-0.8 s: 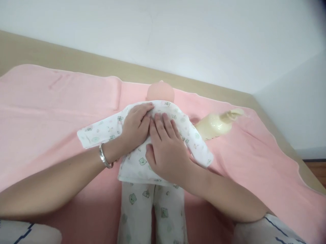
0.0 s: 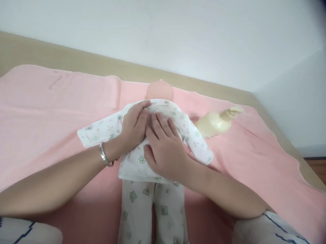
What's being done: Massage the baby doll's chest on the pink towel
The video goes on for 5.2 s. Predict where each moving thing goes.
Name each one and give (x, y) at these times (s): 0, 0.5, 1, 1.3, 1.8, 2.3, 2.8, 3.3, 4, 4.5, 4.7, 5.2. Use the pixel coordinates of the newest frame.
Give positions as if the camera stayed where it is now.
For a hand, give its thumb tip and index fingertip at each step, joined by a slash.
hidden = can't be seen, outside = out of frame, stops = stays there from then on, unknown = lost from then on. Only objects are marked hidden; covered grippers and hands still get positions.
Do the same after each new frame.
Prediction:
left hand: (144, 110)/(150, 104) (145, 110)/(151, 104) (144, 110)/(151, 105) (145, 111)/(151, 106) (145, 111)/(152, 106) (146, 110)/(152, 106) (153, 115)/(152, 110) (155, 120)/(155, 118) (157, 125)/(161, 124) (155, 116)/(155, 120) (156, 120)/(158, 120) (155, 118)/(160, 118)
right hand: (145, 145)/(143, 123) (154, 127)/(158, 107) (147, 136)/(143, 119) (156, 121)/(154, 105) (144, 146)/(144, 124) (152, 129)/(146, 112) (160, 119)/(170, 106) (160, 123)/(167, 110) (161, 119)/(165, 108) (158, 126)/(163, 111) (161, 119)/(164, 109) (161, 122)/(163, 113)

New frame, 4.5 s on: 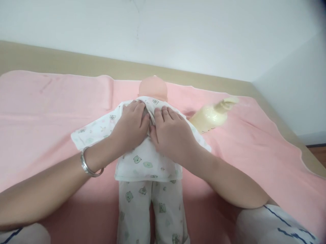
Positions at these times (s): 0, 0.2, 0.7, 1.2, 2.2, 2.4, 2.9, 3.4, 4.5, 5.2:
left hand: (147, 114)/(148, 118) (148, 118)/(152, 118) (147, 116)/(153, 116) (146, 113)/(147, 103) (146, 113)/(148, 103) (146, 113)/(148, 103) (146, 113)/(147, 103) (146, 113)/(148, 103) (147, 117)/(150, 108) (149, 116)/(150, 112)
right hand: (152, 124)/(157, 108) (154, 117)/(157, 106) (154, 120)/(157, 111) (153, 119)/(155, 102) (153, 119)/(155, 102) (153, 119)/(155, 101) (153, 119)/(155, 101) (153, 119)/(155, 102) (155, 118)/(155, 103) (153, 125)/(156, 110)

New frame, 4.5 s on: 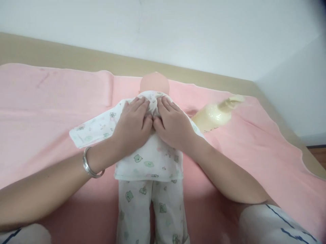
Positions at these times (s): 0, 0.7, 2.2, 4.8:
right hand: (157, 116)/(157, 101) (155, 123)/(157, 108) (156, 119)/(155, 106) (155, 121)/(149, 100)

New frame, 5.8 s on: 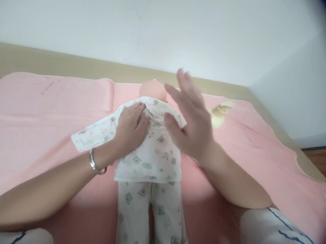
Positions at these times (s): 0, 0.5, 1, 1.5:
right hand: (170, 113)/(159, 89) (218, 76)/(226, 59) (207, 88)/(202, 82) (195, 88)/(193, 87)

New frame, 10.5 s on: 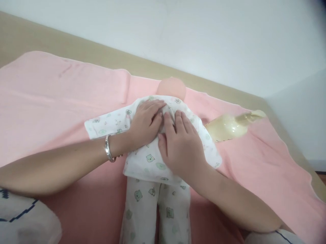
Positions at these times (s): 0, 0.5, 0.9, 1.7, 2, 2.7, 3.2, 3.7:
left hand: (158, 114)/(166, 106) (160, 113)/(167, 106) (160, 113)/(164, 103) (169, 124)/(171, 113) (165, 115)/(164, 109) (166, 123)/(168, 111) (166, 119)/(164, 104) (166, 118)/(164, 103)
right hand: (161, 132)/(167, 112) (166, 129)/(170, 112) (167, 123)/(175, 108) (170, 117)/(177, 104) (170, 130)/(175, 116) (172, 120)/(176, 117) (171, 121)/(175, 117) (170, 119)/(175, 112)

